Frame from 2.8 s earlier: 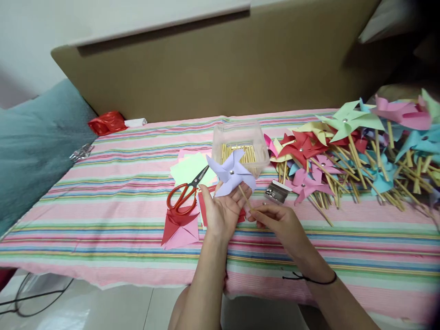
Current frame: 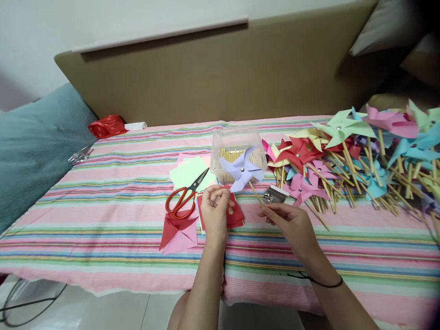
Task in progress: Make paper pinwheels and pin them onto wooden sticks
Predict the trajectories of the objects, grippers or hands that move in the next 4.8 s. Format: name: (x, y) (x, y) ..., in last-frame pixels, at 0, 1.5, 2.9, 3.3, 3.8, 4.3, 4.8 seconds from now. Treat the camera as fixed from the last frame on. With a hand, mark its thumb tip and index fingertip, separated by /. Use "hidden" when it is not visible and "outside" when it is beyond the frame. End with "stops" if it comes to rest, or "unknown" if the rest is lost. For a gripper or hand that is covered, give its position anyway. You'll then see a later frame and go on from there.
lavender paper pinwheel on a wooden stick: (243, 170) (246, 167) (245, 169) (244, 170) (247, 170) (294, 144) outside
left hand: (231, 189)/(220, 189) (235, 189)/(236, 193) (230, 186)/(236, 197) (236, 189)/(237, 199) (229, 185)/(237, 196) (252, 200)/(252, 205) (257, 203)/(260, 195)
right hand: (262, 208)/(261, 211) (266, 207)/(264, 208) (267, 207)/(264, 208) (267, 207)/(264, 208) (268, 206)/(265, 207) (312, 186)/(302, 189) outside

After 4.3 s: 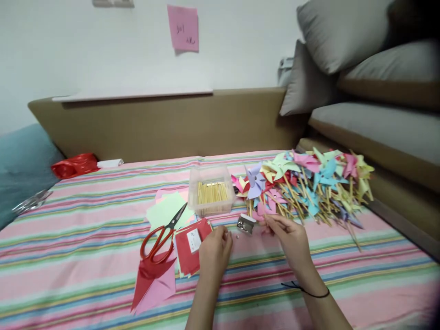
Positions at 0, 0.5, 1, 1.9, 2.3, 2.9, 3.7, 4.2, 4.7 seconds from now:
lavender paper pinwheel on a wooden stick: (255, 181) (333, 141) (309, 158) stops
red paper square with diagonal cuts: (192, 249) (192, 249) (192, 249) (192, 249) (190, 251) (190, 252) (192, 252) (218, 232) (222, 263)
small box with white label: (194, 240) (194, 240) (194, 240) (197, 245) (178, 240) (176, 239) (178, 239) (198, 247) (198, 241)
left hand: (228, 233)/(230, 238) (234, 235)/(237, 226) (228, 229)/(230, 224) (200, 257)/(195, 234) (190, 245)/(179, 234) (186, 240)/(178, 236) (186, 238)/(180, 235) (202, 260)/(198, 236) (221, 234)/(222, 228)
right hand: (268, 217)/(264, 219) (343, 171)/(341, 176) (353, 175)/(349, 188) (213, 244)/(214, 237) (212, 244)/(216, 241) (213, 246)/(216, 248) (214, 245)/(229, 258) (235, 237)/(235, 229) (244, 237)/(243, 240)

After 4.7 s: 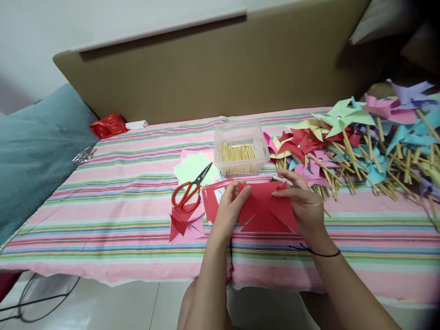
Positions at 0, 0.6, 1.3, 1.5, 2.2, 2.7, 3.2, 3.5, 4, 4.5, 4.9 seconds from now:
red paper square with diagonal cuts: (264, 207) (282, 190) (287, 192) (286, 193) (281, 191) (283, 193) (288, 212) (289, 213) (290, 215) (288, 215) (286, 213)
left hand: (250, 186)/(250, 182) (266, 187)/(262, 189) (275, 189)/(270, 197) (274, 190)/(269, 199) (273, 189)/(265, 188) (267, 186)/(257, 178) (268, 188)/(263, 183) (273, 190)/(263, 182) (282, 210)/(270, 198) (278, 212)/(268, 200) (274, 209)/(264, 196)
right hand: (276, 193)/(276, 194) (293, 194)/(287, 181) (277, 196)/(280, 194) (276, 196)/(278, 195) (276, 192)/(286, 175) (277, 192)/(288, 177) (276, 210)/(277, 187) (276, 210)/(276, 187) (279, 211)/(275, 187) (276, 211)/(274, 185) (276, 210)/(273, 183)

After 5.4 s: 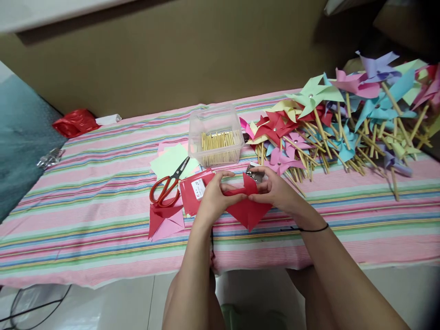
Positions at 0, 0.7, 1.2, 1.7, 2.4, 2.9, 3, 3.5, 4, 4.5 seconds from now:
red paper square with diagonal cuts: (248, 201) (257, 177) (252, 179) (254, 177) (251, 179) (249, 181) (249, 181) stops
left hand: (248, 194)/(234, 177) (241, 188)/(249, 181) (248, 181)/(245, 184) (243, 179)/(232, 165) (248, 178)/(235, 171) (248, 179)/(223, 172) (248, 178)/(223, 173) (249, 178)/(225, 175) (246, 178)/(222, 176) (248, 180)/(226, 174)
right hand: (248, 197)/(251, 172) (262, 172)/(267, 160) (254, 176)/(267, 161) (256, 172)/(270, 162) (252, 174)/(268, 162) (250, 177)/(266, 162) (250, 177)/(266, 162) (248, 179)/(263, 164) (249, 176)/(260, 163) (248, 180)/(261, 164)

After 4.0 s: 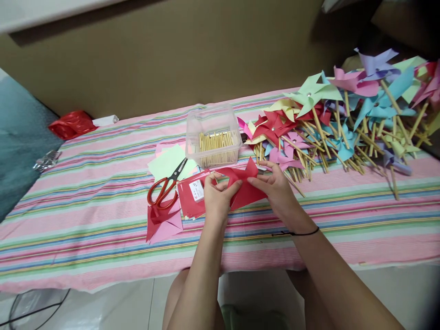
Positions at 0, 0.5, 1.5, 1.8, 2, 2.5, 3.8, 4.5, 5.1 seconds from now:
red paper square with diagonal cuts: (245, 182) (245, 185) (222, 177) (233, 178) (237, 178) (241, 178) (241, 179) (241, 192) (238, 186)
left hand: (244, 180)/(220, 178) (246, 181)/(224, 176) (222, 174)/(202, 174) (233, 177)/(211, 175) (237, 177)/(215, 175) (240, 177)/(217, 175) (239, 178)/(215, 175) (242, 190)/(224, 175) (238, 183)/(218, 172)
right hand: (247, 178)/(259, 164) (246, 181)/(260, 165) (232, 190)/(232, 189) (238, 181)/(239, 181) (241, 179)/(243, 179) (243, 178)/(259, 172) (243, 178)/(266, 165) (241, 193)/(250, 167) (238, 187)/(251, 165)

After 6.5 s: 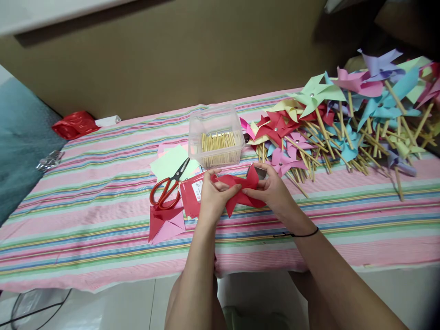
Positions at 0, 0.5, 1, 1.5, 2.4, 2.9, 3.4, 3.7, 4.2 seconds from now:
red paper square with diagonal cuts: (242, 188) (242, 188) (243, 189) (222, 184) (220, 181) (223, 179) (217, 177) (218, 177) (229, 181)
small metal thumbtack: hidden hidden hidden hidden hidden (247, 174) (248, 176) (250, 176) (238, 183)
left hand: (243, 183)/(221, 174) (242, 183)/(223, 173) (244, 188)/(224, 173) (223, 181)/(203, 171) (220, 178)/(199, 171) (222, 178)/(200, 171) (216, 175)/(194, 170) (217, 176)/(196, 170) (227, 180)/(207, 171)
right hand: (242, 189)/(253, 167) (243, 189)/(253, 168) (244, 189)/(255, 169) (253, 176)/(260, 166) (248, 185)/(242, 179) (250, 174)/(255, 169) (255, 171)/(254, 173) (257, 171)/(254, 174) (242, 183)/(241, 182)

